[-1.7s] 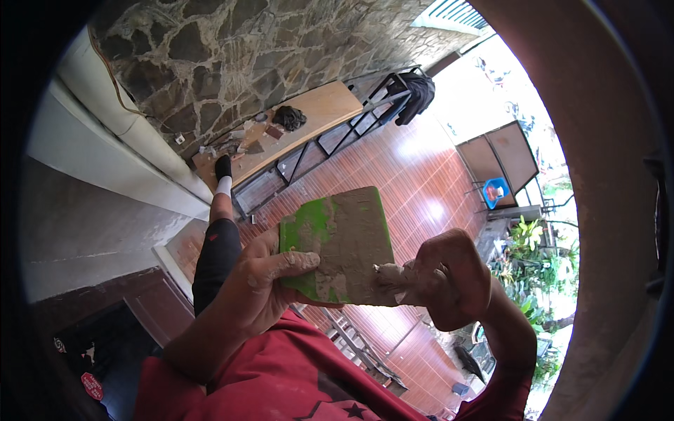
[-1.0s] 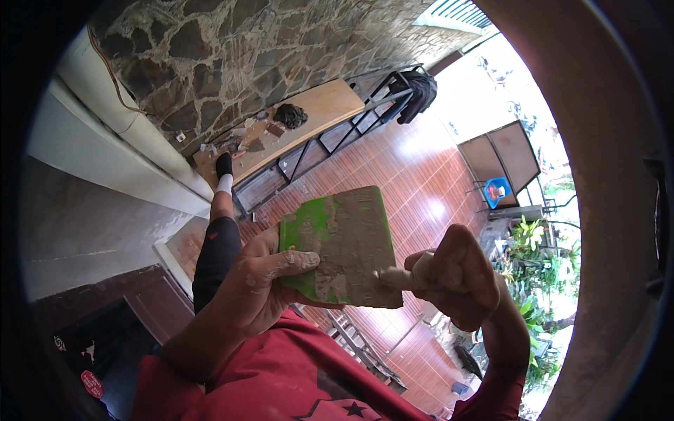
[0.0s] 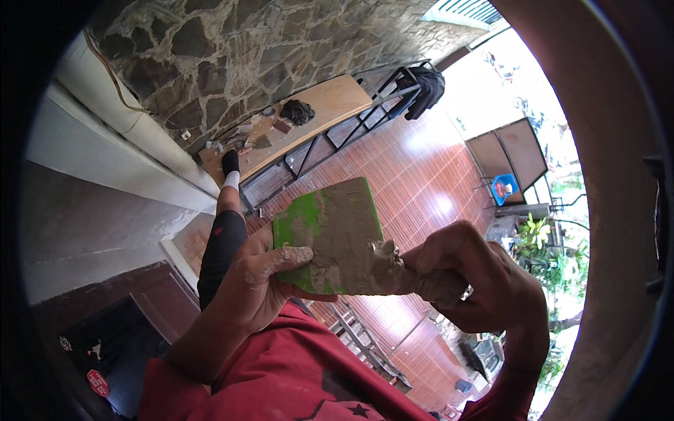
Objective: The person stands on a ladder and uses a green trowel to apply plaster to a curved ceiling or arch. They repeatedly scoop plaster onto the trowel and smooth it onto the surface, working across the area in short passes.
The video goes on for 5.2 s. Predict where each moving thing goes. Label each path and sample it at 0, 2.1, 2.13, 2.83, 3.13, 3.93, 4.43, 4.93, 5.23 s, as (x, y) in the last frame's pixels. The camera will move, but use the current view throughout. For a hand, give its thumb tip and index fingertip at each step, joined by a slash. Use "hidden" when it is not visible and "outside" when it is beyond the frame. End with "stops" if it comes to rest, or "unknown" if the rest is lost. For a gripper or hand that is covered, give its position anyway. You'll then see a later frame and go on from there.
green plastic trowel: (333, 239) (378, 398) stops
crumpled plaster-covered bag: (411, 276) (346, 406) (347, 406) (351, 409) (350, 408) (356, 406) (352, 400) stops
left hand: (304, 249)/(321, 220) (376, 388)/(389, 384) (376, 388)/(388, 384) (373, 388)/(385, 379) (374, 389)/(387, 382) (343, 408)/(340, 406) (339, 401)/(332, 399) (342, 393)/(335, 393) (343, 394)/(336, 389)
right hand: (414, 296)/(421, 264) (346, 403)/(346, 405) (347, 404)/(345, 405) (350, 408)/(346, 409) (350, 406)/(346, 408) (354, 409)/(353, 411) (354, 402)/(352, 403) (354, 397)/(351, 397) (361, 400)/(356, 399)

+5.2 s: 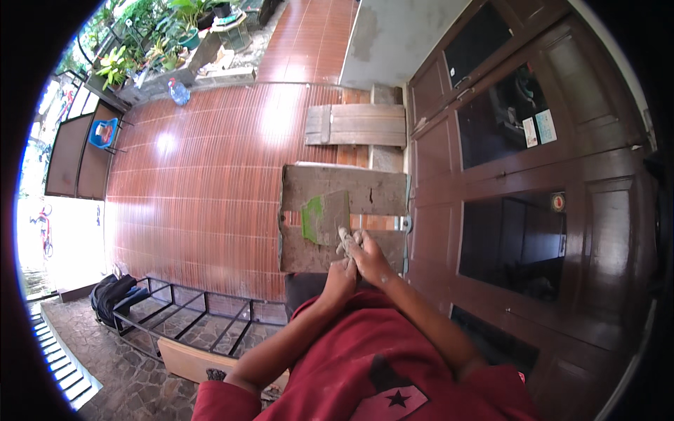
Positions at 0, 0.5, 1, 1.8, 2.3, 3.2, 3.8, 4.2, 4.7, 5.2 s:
left hand: (356, 261)/(356, 271) (354, 265)/(358, 280) (356, 269)/(354, 287) (355, 261)/(359, 269) (358, 267)/(356, 268) (365, 259)/(370, 269) (359, 272)/(357, 280) (355, 272)/(349, 285) (355, 270)/(351, 278) (349, 267)/(343, 274)
right hand: (348, 240)/(351, 245) (348, 247)/(353, 247) (350, 244)/(352, 244) (355, 243)/(351, 239) (356, 253)/(353, 258) (360, 250)/(347, 251) (363, 250)/(348, 253) (361, 252)/(347, 254) (359, 251)/(345, 251) (356, 251)/(342, 249)

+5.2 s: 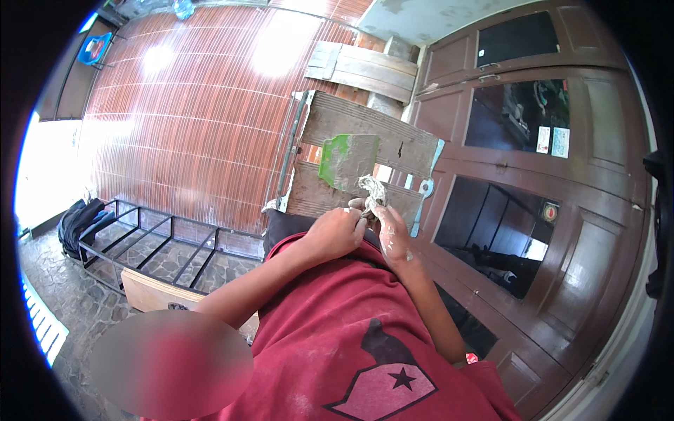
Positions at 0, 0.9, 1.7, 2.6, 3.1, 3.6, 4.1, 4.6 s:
crumpled plaster-covered bag: (374, 197) (366, 197) (369, 186) (375, 192) (379, 192) (384, 186) (382, 190) (384, 184)
left hand: (363, 221)/(353, 227) (357, 229)/(342, 233) (364, 212)/(356, 218) (377, 212)/(385, 221) (379, 222)/(373, 221) (384, 199)/(390, 215) (385, 207)/(379, 214) (387, 205)/(391, 221)
right hand: (375, 205)/(357, 199) (369, 206)/(353, 197) (377, 201)/(364, 197) (381, 204)/(366, 202) (382, 201)/(369, 199) (391, 193)/(376, 190) (381, 196)/(375, 202) (389, 190)/(375, 193)

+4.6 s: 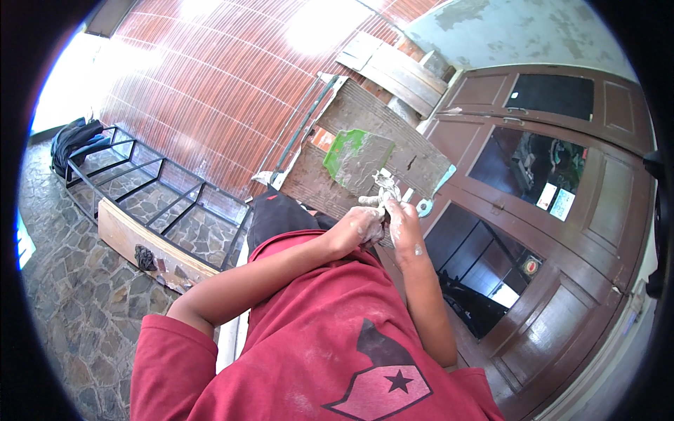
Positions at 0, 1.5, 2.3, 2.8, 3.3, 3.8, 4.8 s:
green plastic trowel: (358, 159) (358, 159) (358, 159) (362, 160) (359, 165) (331, 161) (113, 204)
crumpled plaster-covered bag: (385, 192) (381, 190) (383, 187) (386, 186) (392, 184) (397, 170) (99, 185)
left hand: (382, 214)/(382, 230) (378, 205)/(383, 219) (379, 205)/(384, 221) (339, 161)/(340, 139) (341, 157)/(340, 151) (297, 172)/(303, 156) (101, 249)/(109, 220)
right hand: (389, 199)/(374, 197) (379, 197)/(364, 196) (378, 190)/(368, 195) (384, 193)/(375, 193) (390, 193)/(382, 193) (403, 183)/(388, 186) (75, 195)/(112, 179)

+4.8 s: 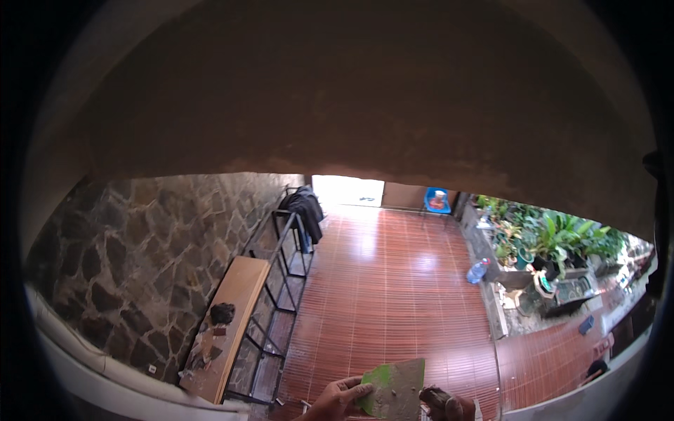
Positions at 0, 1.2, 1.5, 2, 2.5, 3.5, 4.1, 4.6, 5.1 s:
green plastic trowel: (394, 389) (305, 416) (297, 396) (300, 412) outside (192, 381) (138, 290) (106, 158) (116, 191)
crumpled plaster-covered bag: (438, 402) outside (332, 402) (336, 418) outside (189, 377) (216, 351) (226, 363) (210, 357)
left hand: (367, 387)/(375, 383) outside/(285, 417) (272, 403)/(278, 397) (274, 420)/(280, 413) outside (165, 383)/(174, 378) (122, 299)/(130, 294) (116, 184)/(109, 162) (124, 217)/(116, 195)
right hand: (447, 400)/(425, 397) (340, 420)/(322, 417) (332, 392)/(317, 395) (337, 413)/(324, 411) outside (188, 367)/(186, 370) (219, 343)/(210, 340) (228, 354)/(220, 357) (211, 350)/(205, 353)

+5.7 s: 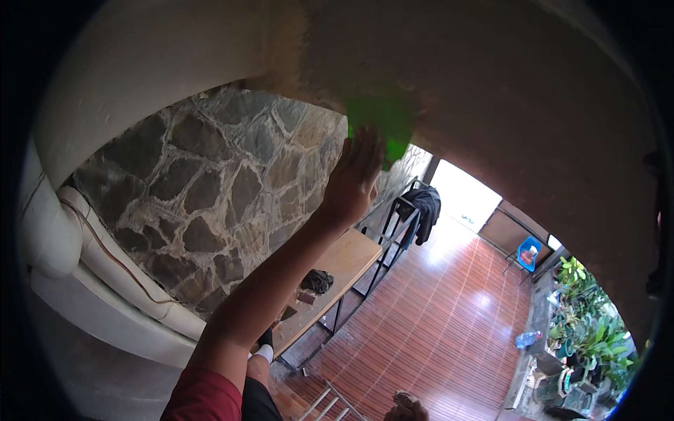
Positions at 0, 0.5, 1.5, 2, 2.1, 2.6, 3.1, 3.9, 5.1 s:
green plastic trowel: (381, 123) (360, 328) (333, 354) (328, 353) (327, 352) (320, 357) (318, 358) (312, 325) (274, 35)
crumpled plaster-covered bag: (405, 405) (426, 351) (400, 364) (382, 367) (380, 365) (370, 366) (372, 373) (413, 331) hidden
left hand: (368, 173)/(379, 133) (332, 331)/(343, 313) (297, 348)/(315, 329) (289, 344)/(313, 328) (287, 344)/(312, 329) (280, 347)/(304, 333) (278, 348)/(304, 335) (274, 329)/(293, 313) (284, 52)/(287, 55)
right hand: (419, 398)/(395, 394) (448, 348)/(413, 344) (395, 376)/(414, 373) (380, 377)/(363, 363) (379, 373)/(363, 360) (364, 384)/(354, 360) (362, 383)/(359, 366) (427, 322)/(407, 321) (357, 399)/(355, 393)

